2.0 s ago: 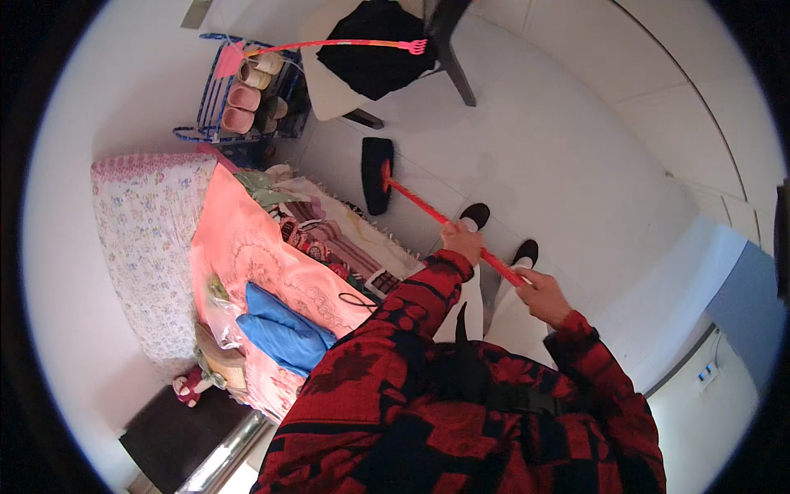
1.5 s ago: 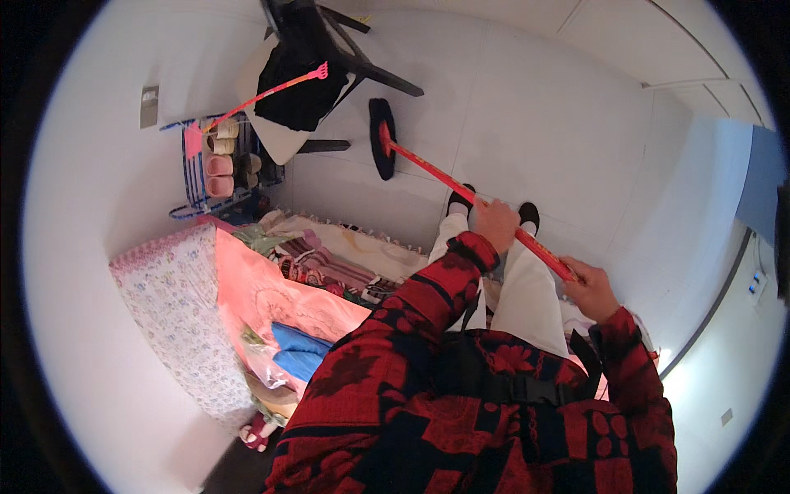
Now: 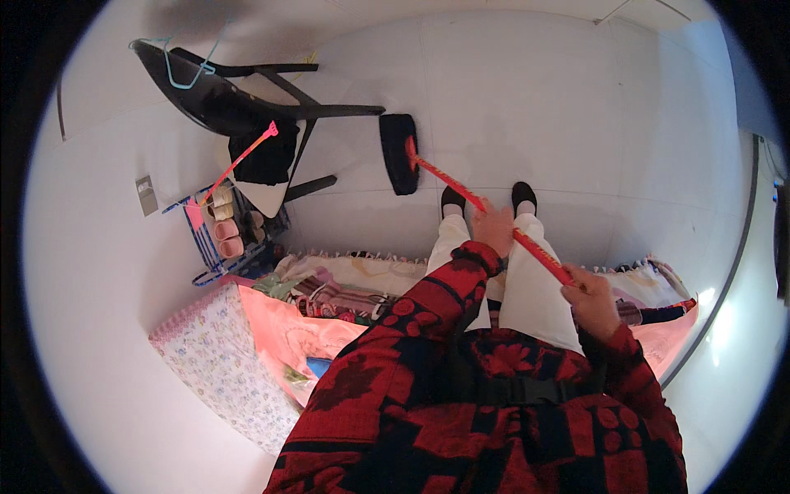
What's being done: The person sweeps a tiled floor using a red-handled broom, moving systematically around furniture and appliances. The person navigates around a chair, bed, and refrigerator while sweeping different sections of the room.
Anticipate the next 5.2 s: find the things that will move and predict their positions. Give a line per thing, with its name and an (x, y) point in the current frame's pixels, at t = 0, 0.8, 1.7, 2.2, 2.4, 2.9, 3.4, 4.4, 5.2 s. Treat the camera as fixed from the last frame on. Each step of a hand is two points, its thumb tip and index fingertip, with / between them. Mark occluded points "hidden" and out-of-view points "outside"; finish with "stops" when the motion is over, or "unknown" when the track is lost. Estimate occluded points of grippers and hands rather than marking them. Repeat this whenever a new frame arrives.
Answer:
red-handled broom with black head: (454, 185) (505, 196) (394, 199) (357, 172) (335, 171) (350, 166) (447, 183) (407, 228) (642, 157)
left hand: (510, 230)/(502, 215) (575, 240)/(563, 229) (450, 216)/(442, 211) (429, 197)/(426, 192) (387, 189)/(385, 184) (413, 188)/(406, 179) (518, 224)/(514, 212) (462, 236)/(447, 230) (658, 214)/(654, 206)
right hand: (566, 289)/(563, 270) (659, 304)/(653, 284) (483, 243)/(482, 233) (476, 233)/(471, 218) (417, 214)/(413, 201) (430, 208)/(424, 195) (571, 275)/(566, 253) (492, 249)/(490, 248) (715, 293)/(714, 276)

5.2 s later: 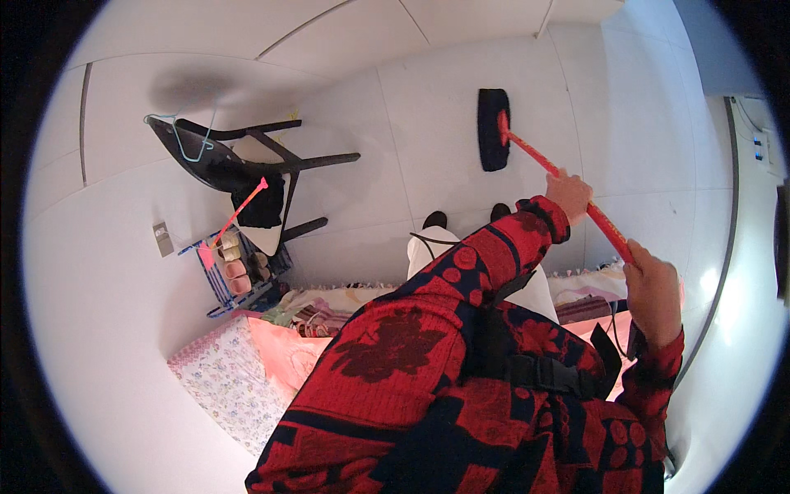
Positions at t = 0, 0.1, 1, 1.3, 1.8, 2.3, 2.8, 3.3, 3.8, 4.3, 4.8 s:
red-handled broom with black head: (538, 158) (541, 153) (312, 122) (310, 129) (393, 102) (533, 113) (628, 165) (534, 151) (463, 153) (557, 141) (681, 148)
left hand: (583, 206)/(578, 200) (589, 209)/(583, 202) (363, 141)/(361, 136) (349, 144)/(342, 142) (437, 133)/(434, 130) (554, 166)/(553, 163) (608, 229)/(609, 218) (554, 216)/(549, 203) (497, 202)/(485, 192) (573, 198)/(565, 187) (685, 198)/(681, 196)
right hand: (632, 266)/(629, 250) (633, 272)/(629, 249) (365, 131)/(370, 133) (347, 136)/(352, 134) (462, 138)/(462, 139) (598, 212)/(597, 207) (641, 299)/(645, 287) (617, 265)/(614, 253) (548, 198)/(548, 197) (643, 220)/(643, 212) (741, 246)/(740, 235)

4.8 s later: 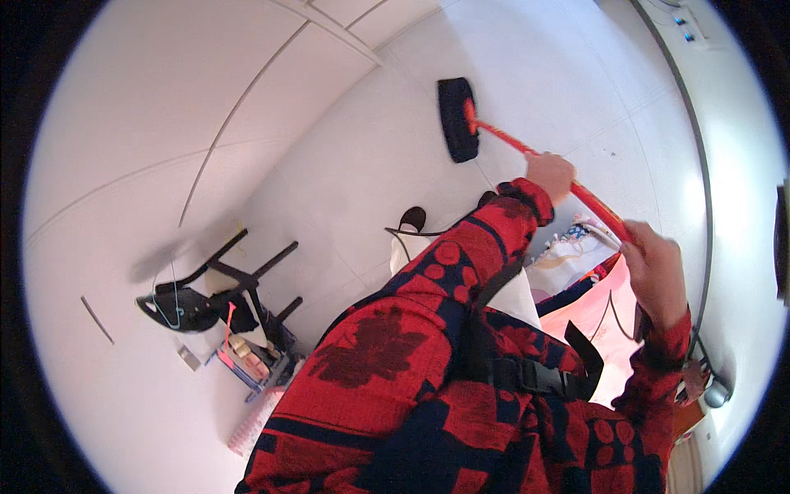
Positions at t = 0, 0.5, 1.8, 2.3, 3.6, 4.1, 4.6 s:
red-handled broom with black head: (512, 141) (503, 151) (390, 262) (516, 164) (404, 310) (457, 275) (565, 140)
left hand: (564, 180)/(558, 180) (592, 202)/(588, 198) (444, 256)/(441, 254) (579, 180)/(576, 176) (449, 290)/(445, 290) (501, 260)/(498, 257) (607, 162)/(606, 161)
right hand: (629, 245)/(627, 228) (672, 285)/(670, 252) (474, 261)/(462, 258) (661, 204)/(644, 184) (475, 300)/(464, 296) (557, 265)/(541, 258) (694, 185)/(683, 164)

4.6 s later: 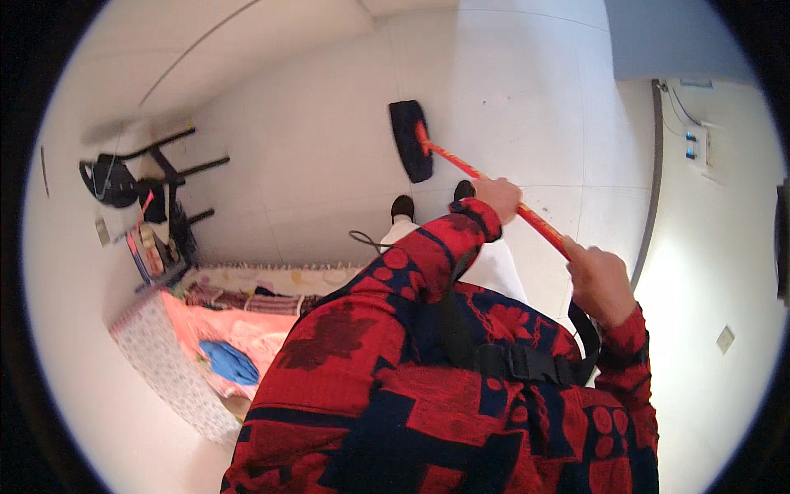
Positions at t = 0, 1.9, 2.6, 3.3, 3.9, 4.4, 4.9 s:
red-handled broom with black head: (462, 165) (461, 67) (607, 97) (575, 49) (613, 145) (615, 263) (603, 242)
left hand: (506, 206)/(506, 205) (488, 141)/(480, 134) (584, 168)/(584, 165) (548, 107)/(546, 103) (543, 173)/(545, 168) (559, 246)/(561, 249) (597, 128)/(599, 127)
right hand: (572, 267)/(570, 242) (563, 174)/(554, 155) (638, 258)/(645, 232) (621, 149)/(615, 139) (549, 251)/(568, 248) (537, 263)/(538, 272) (560, 206)/(568, 225)

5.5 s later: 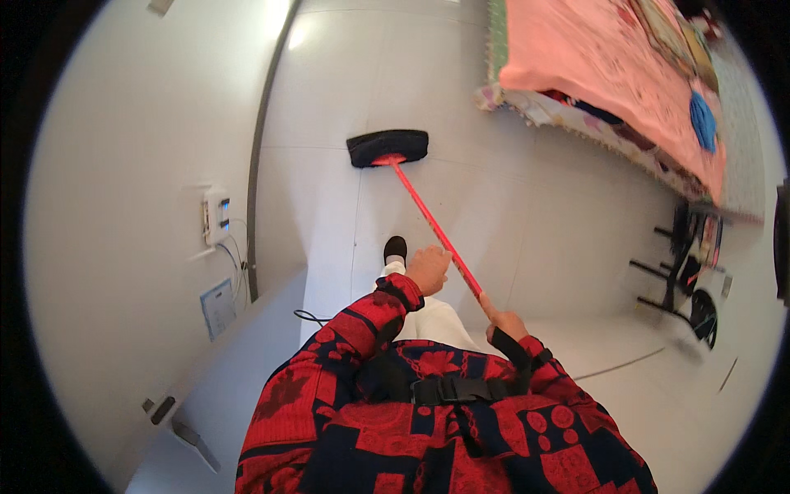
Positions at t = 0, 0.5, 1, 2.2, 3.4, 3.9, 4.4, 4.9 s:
red-handled broom with black head: (428, 217) (434, 261) (480, 189) (452, 323) (464, 306) (416, 348) (431, 263) (413, 249)
left hand: (441, 280)/(446, 263) (451, 333)/(453, 329) (479, 272)/(485, 257) (435, 370)/(438, 365) (396, 359)/(390, 351) (407, 401)/(412, 395) (433, 327)/(437, 324) (418, 321)/(429, 302)
right hand: (492, 328)/(483, 292) (483, 407)/(494, 379) (489, 300)/(495, 275) (437, 443)/(448, 427) (435, 385)/(456, 364) (416, 466)/(413, 462) (436, 375)/(443, 356) (423, 333)/(425, 317)

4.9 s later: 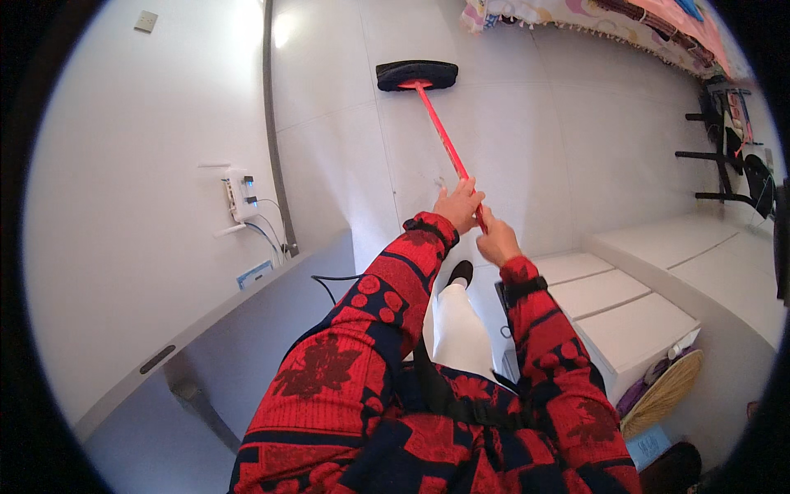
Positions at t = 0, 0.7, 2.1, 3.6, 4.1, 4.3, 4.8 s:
red-handled broom with black head: (444, 138) (480, 306) (375, 194) (501, 328) (548, 296) (533, 299) (478, 360)
left hand: (477, 224)/(482, 197) (491, 373)/(493, 358) (427, 257)/(424, 236) (501, 384)/(503, 377) (532, 349)/(539, 342) (516, 355)/(524, 348) (475, 396)/(481, 385)
right hand: (485, 232)/(482, 213) (514, 428)/(519, 403) (436, 279)/(430, 259) (505, 445)/(516, 428) (530, 367)/(534, 356) (513, 376)/(518, 365) (483, 452)/(491, 432)

